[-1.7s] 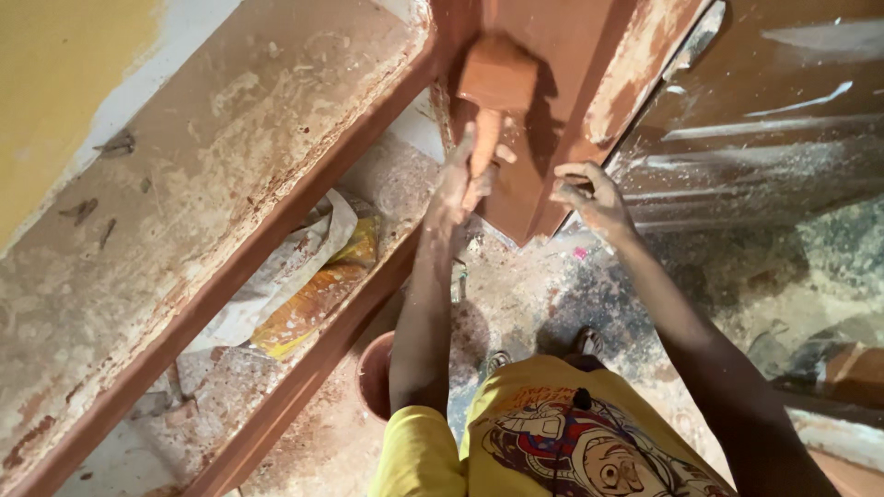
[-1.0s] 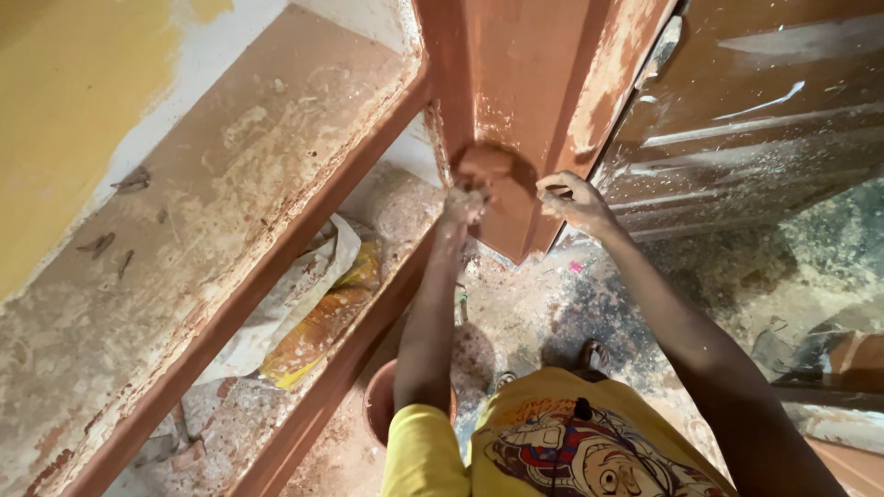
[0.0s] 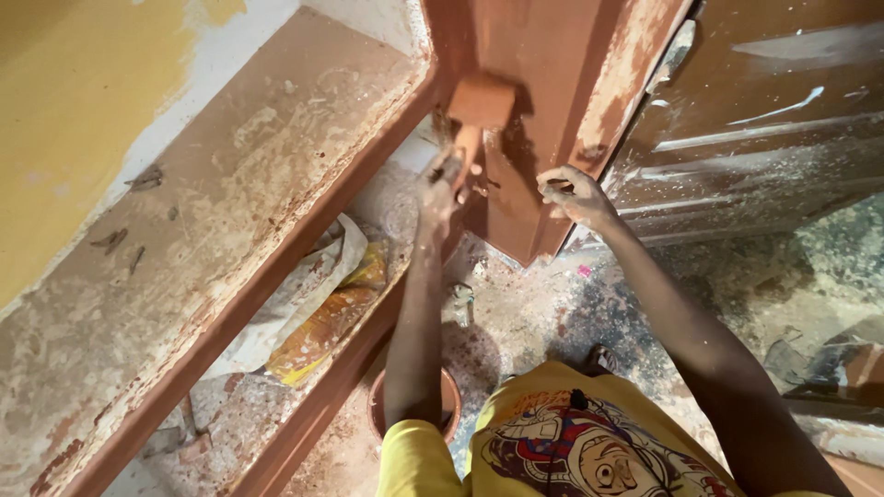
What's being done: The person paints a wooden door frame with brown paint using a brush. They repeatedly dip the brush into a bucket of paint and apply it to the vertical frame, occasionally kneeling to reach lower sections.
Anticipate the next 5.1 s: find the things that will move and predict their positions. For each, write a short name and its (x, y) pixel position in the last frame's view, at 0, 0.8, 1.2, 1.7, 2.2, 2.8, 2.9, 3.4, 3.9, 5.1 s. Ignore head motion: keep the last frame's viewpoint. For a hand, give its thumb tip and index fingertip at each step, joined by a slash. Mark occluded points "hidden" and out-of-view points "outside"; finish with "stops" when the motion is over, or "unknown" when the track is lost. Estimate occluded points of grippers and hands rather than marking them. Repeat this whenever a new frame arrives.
wide paintbrush coated in brown paint: (477, 117) (491, 181) (506, 168) (501, 120) (501, 127) (506, 154) (520, 86) outside hidden (504, 256)
left hand: (457, 164)/(456, 149) (503, 198)/(505, 204) (523, 209)/(521, 201) (481, 215)/(481, 200) (460, 198)/(458, 188) (457, 170)/(448, 152) (462, 162)/(453, 138) (492, 16)/outside (470, 18)/outside (452, 376)/(430, 362)
right hand: (545, 193)/(543, 180) (526, 211)/(525, 205) (502, 199)/(512, 199) (499, 178)/(502, 176) (505, 176)/(515, 152) (512, 188)/(521, 151) (524, 133)/(539, 85) outside outside (533, 283)/(528, 261)

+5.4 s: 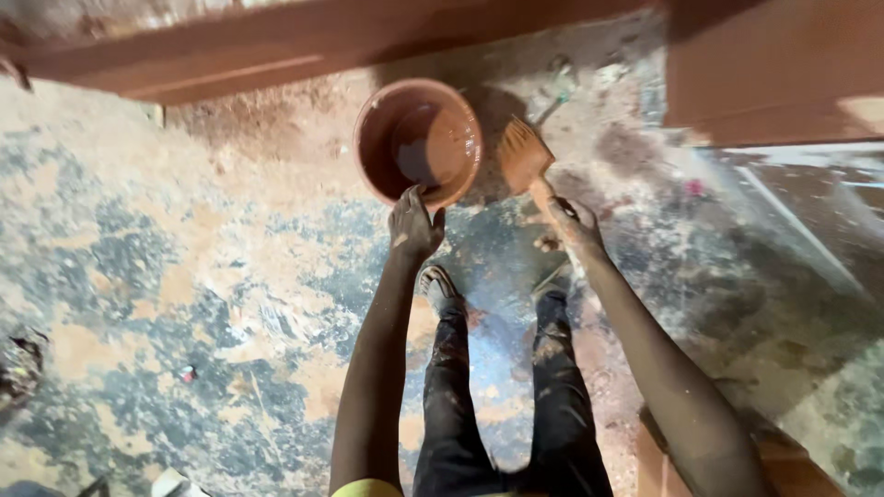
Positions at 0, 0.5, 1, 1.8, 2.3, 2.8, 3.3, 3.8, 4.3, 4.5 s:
wide paintbrush coated in brown paint: (530, 168) (452, 179) (448, 192) outside outside outside outside outside outside outside
left hand: (440, 208)/(417, 180) (431, 225)/(428, 215) (446, 234)/(439, 229) outside (855, 13)/(872, 2) outside outside outside outside outside
right hand: (550, 203)/(546, 201) (455, 185)/(459, 194) (491, 219)/(490, 218) (858, 136)/(814, 127) outside/(880, 107) outside outside outside outside outside

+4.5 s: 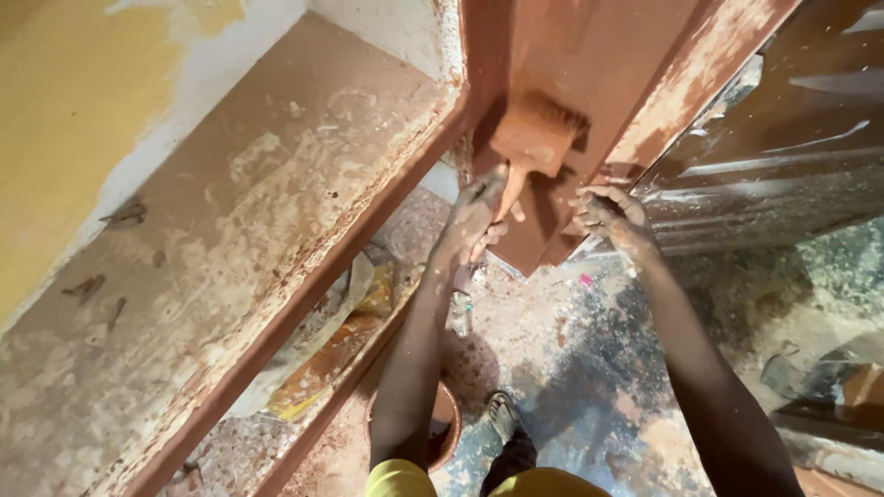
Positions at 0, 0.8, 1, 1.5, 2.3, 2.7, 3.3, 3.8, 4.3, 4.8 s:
wide paintbrush coated in brown paint: (529, 149) (539, 170) (533, 163) (528, 226) (536, 253) (555, 192) (564, 199) (538, 262) (567, 194) (547, 227)
left hand: (497, 180)/(511, 186) (514, 199)/(525, 203) (507, 194)/(523, 201) (523, 231)/(527, 252) (531, 259)/(533, 272) (535, 231)/(547, 237) (546, 238)/(546, 229) (541, 270)/(538, 284) (553, 239)/(551, 214) (546, 252)/(543, 248)
right hand: (591, 204)/(583, 193) (602, 215)/(594, 198) (604, 206)/(596, 193) (592, 236)/(585, 222) (613, 277)/(597, 255) (630, 277)/(607, 248) (617, 275)/(607, 258) (619, 297)/(598, 270) (618, 294)/(604, 268) (623, 300)/(604, 271)

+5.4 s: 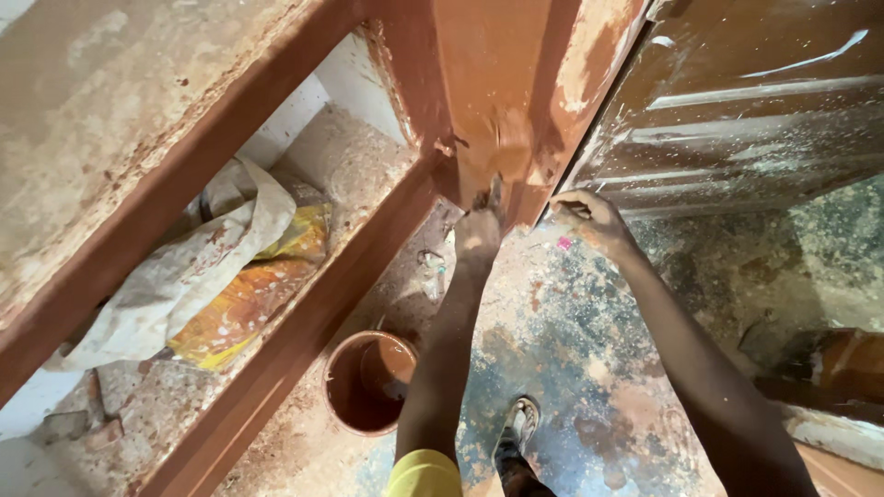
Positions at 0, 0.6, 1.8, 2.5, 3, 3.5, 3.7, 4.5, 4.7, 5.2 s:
wide paintbrush coated in brown paint: (506, 155) (501, 78) outside outside (448, 19) hidden outside outside (579, 99) (492, 354)
left hand: (494, 207)/(494, 177) (474, 155)/(475, 112) outside outside (359, 14)/outside unknown
right hand: (568, 219)/(555, 196) (555, 201)/(551, 189) (554, 86)/(531, 55) (709, 25)/outside (693, 39)/outside outside (868, 5)/outside (883, 46)/(772, 1) (720, 139)/(663, 106) (528, 347)/(509, 331)

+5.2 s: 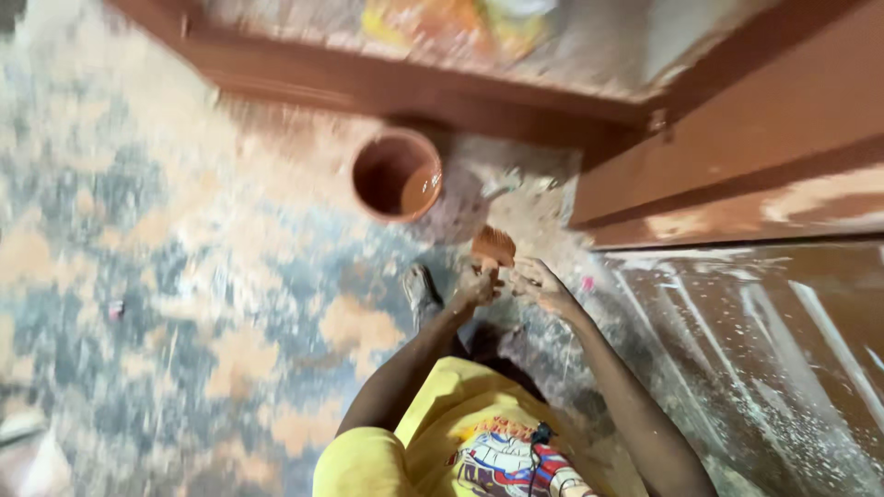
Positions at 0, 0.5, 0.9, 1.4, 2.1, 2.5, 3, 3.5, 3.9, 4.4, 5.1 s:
wide paintbrush coated in brown paint: (492, 254) (435, 221) (417, 204) (390, 200) (426, 188) (537, 144) outside hidden hidden outside hidden
left hand: (499, 259)/(497, 262) (450, 245)/(452, 244) (427, 235)/(425, 235) (416, 245)/(416, 247) (438, 215)/(439, 215) (521, 199)/(524, 191) outside unknown
right hand: (517, 278)/(518, 260) (455, 259)/(453, 241) (431, 208)/(431, 202) (413, 199)/(410, 195) (459, 225)/(454, 220) (519, 232)/(517, 226) outside outside outside outside outside

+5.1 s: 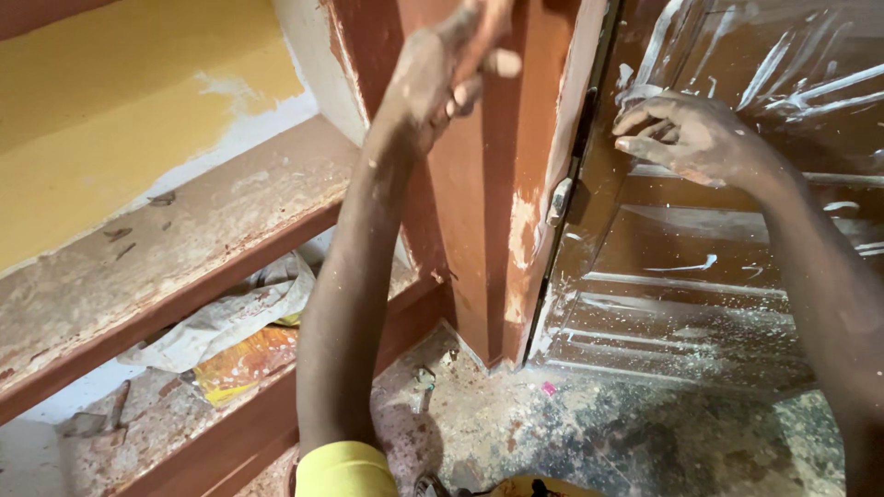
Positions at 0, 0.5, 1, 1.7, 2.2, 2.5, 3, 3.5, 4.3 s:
wide paintbrush coated in brown paint: (486, 25) (508, 190) (503, 279) (495, 194) (507, 268) (507, 303) (497, 226) (495, 306) (463, 163)
left hand: (466, 6)/(501, 25) (481, 220)/(491, 222) (493, 291)/(499, 293) (472, 223)/(479, 228) (473, 289)/(492, 293) (495, 322)/(505, 322) (471, 255)/(485, 257) (487, 318)/(494, 323) (434, 205)/(455, 208)
right hand: (627, 148)/(624, 134) (609, 167)/(602, 154) (555, 205)/(555, 196) (589, 241)/(573, 221) (560, 208)/(569, 185) (554, 224)/(577, 187) (548, 304)/(558, 277) (504, 343)/(507, 331) (496, 301)/(494, 287)

